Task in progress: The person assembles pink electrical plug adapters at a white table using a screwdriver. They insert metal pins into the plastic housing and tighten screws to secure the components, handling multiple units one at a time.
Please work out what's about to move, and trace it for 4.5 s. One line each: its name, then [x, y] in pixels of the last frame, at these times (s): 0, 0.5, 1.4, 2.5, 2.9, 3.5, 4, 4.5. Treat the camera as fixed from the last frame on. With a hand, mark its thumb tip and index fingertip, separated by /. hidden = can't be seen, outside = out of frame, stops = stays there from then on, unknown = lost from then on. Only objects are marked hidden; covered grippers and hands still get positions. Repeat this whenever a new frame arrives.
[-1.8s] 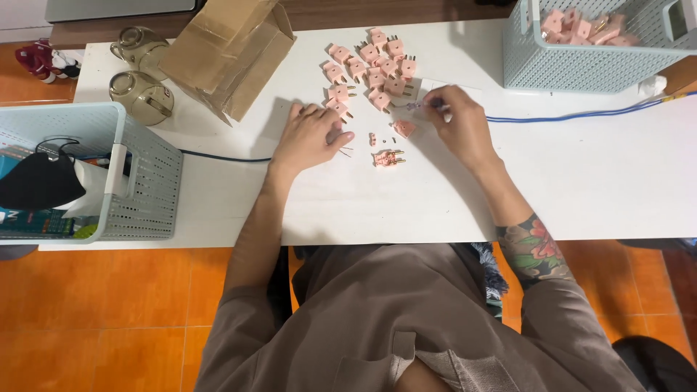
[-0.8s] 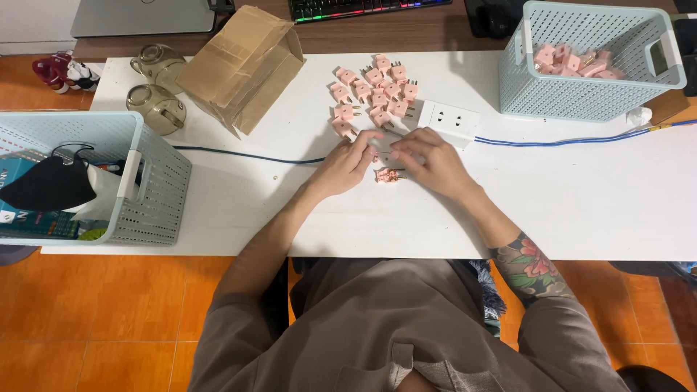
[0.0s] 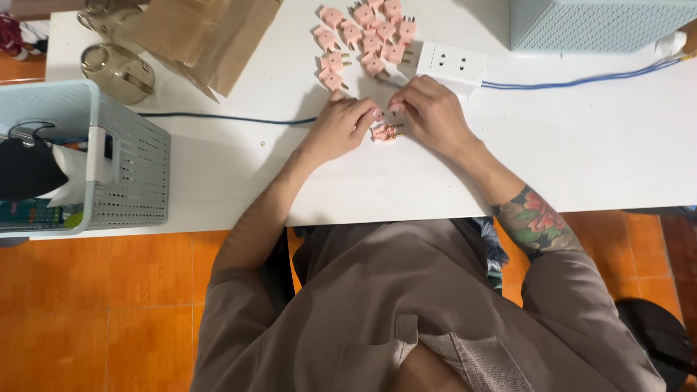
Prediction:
brass plug pin: [396, 126] [396, 125] [386, 110] [384, 107] [385, 106] [384, 107] [395, 95] [394, 99]
left hand: [376, 113]/[373, 116] [384, 141]/[369, 125] [384, 113]/[365, 111] [374, 104]/[362, 112] [375, 104]/[359, 111] [375, 104]/[360, 111] [365, 93]/[356, 109] [373, 100]/[357, 115]
right hand: [388, 105]/[394, 105] [401, 124]/[399, 120] [393, 112]/[393, 108] [386, 111]/[383, 108] [386, 108]/[385, 104] [386, 107]/[385, 104] [398, 96]/[397, 91] [398, 100]/[394, 94]

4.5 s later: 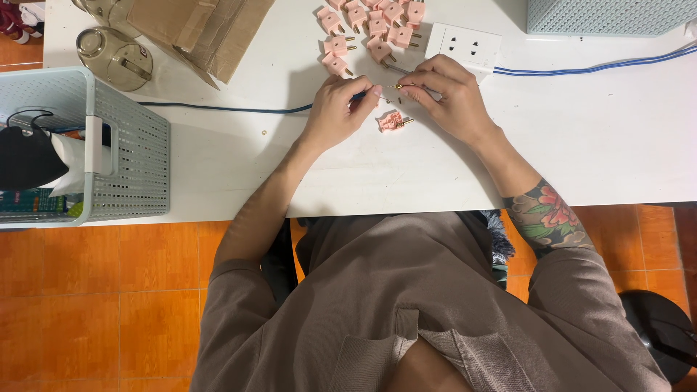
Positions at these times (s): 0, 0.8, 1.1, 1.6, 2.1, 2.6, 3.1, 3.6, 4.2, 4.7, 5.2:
brass plug pin: [400, 87] [399, 88] [393, 93] [390, 95] [387, 94] [385, 94] [388, 94] [388, 89] [397, 85] [395, 88] [396, 95]
right hand: [404, 89]/[400, 82] [403, 90]/[400, 83] [393, 97]/[391, 91] [391, 97]/[391, 93] [389, 98]/[390, 91] [391, 97]/[389, 95] [389, 100]/[393, 93] [388, 92]/[388, 90] [398, 88]/[399, 85] [397, 91]/[397, 85] [398, 98]/[396, 92]

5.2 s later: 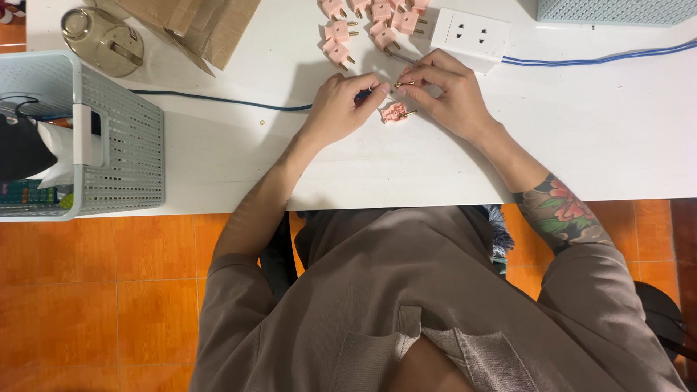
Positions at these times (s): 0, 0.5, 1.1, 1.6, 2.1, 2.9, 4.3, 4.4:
clear-handled tester screwdriver: [409, 60] [409, 60] [409, 60] [409, 60] [409, 60] [436, 61] [449, 73] [452, 72]
brass plug pin: [400, 85] [401, 89] [402, 101] [403, 102] [405, 103] [411, 104] stops
left hand: [385, 86]/[364, 102] [387, 89]/[369, 105] [390, 117]/[388, 95] [388, 111]/[389, 102] [387, 110]/[387, 106] [386, 111]/[391, 106] [385, 111]/[401, 104] [385, 111]/[401, 103]
right hand: [401, 88]/[400, 81] [403, 93]/[403, 87] [402, 104]/[405, 97] [408, 103]/[403, 101] [412, 104]/[408, 104] [441, 74]/[445, 64] [428, 78]/[434, 64] [421, 81]/[441, 55]

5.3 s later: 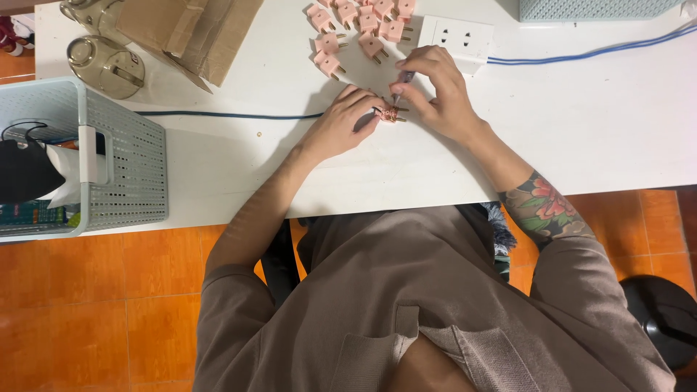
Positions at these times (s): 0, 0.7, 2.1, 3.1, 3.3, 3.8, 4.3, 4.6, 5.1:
clear-handled tester screwdriver: [404, 81] [400, 88] [404, 87] [402, 88] [402, 87] [423, 65] [412, 68] [418, 69] [418, 69]
right hand: [393, 86]/[399, 68] [410, 79]/[397, 72] [399, 88]/[398, 72] [406, 84]/[395, 64] [397, 88]/[393, 68] [422, 62]/[431, 53] [425, 82]/[421, 74] [401, 123]/[406, 115] [407, 118]/[405, 114]

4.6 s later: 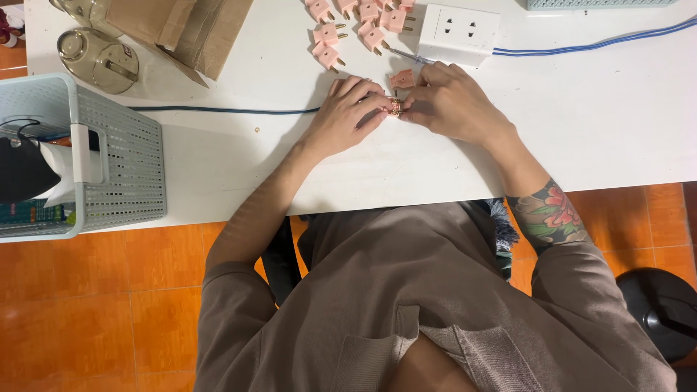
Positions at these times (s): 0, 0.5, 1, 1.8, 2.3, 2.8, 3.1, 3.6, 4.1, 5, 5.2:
brass plug pin: [400, 101] [400, 101] [400, 101] [400, 101] [400, 101] [400, 101] [400, 101] [400, 101] [394, 96] [385, 87] [386, 89]
brass plug pin: [399, 112] [399, 110] [403, 110] [401, 112] [395, 112] [393, 113] [391, 114] [392, 108] [388, 93] [390, 98] [392, 98]
left hand: [384, 111]/[387, 109] [386, 111]/[385, 110] [387, 113]/[387, 110] [388, 111]/[385, 109] [383, 111]/[384, 102] [381, 113]/[381, 109] [382, 113]/[389, 110] [381, 110]/[386, 103] [384, 97]/[378, 94] [376, 90]/[372, 93] [376, 91]/[372, 95]
right hand: [403, 117]/[408, 108] [409, 111]/[407, 106] [408, 109]/[409, 109] [404, 111]/[406, 114] [398, 113]/[401, 115] [392, 112]/[399, 114] [391, 117]/[396, 118] [403, 108]/[403, 111] [397, 91]/[395, 87] [400, 103]/[397, 98] [401, 101]/[396, 98]

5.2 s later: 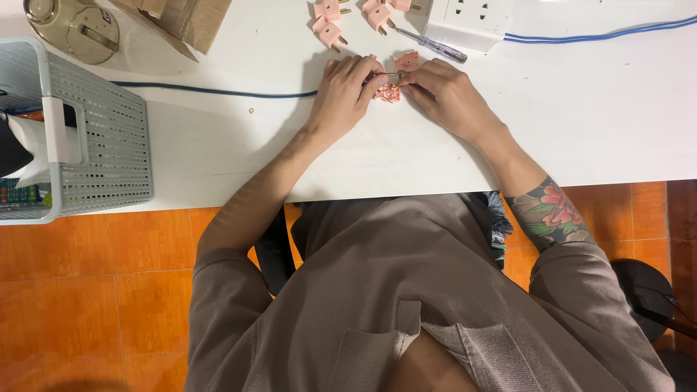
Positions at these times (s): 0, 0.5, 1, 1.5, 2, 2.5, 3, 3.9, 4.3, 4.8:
left hand: [381, 76]/[375, 79] [385, 78]/[380, 80] [390, 82]/[384, 83] [397, 94]/[390, 83] [393, 86]/[390, 90] [392, 87]/[390, 97] [399, 93]/[389, 82] [383, 82]/[388, 85] [386, 91]/[382, 87] [386, 91]/[381, 88]
right hand: [406, 88]/[401, 84] [409, 89]/[404, 85] [405, 90]/[402, 88] [404, 86]/[399, 82] [405, 85]/[401, 82] [403, 88]/[397, 84] [403, 88]/[398, 82] [404, 88]/[402, 80] [404, 102]/[404, 98] [400, 102]/[402, 99]

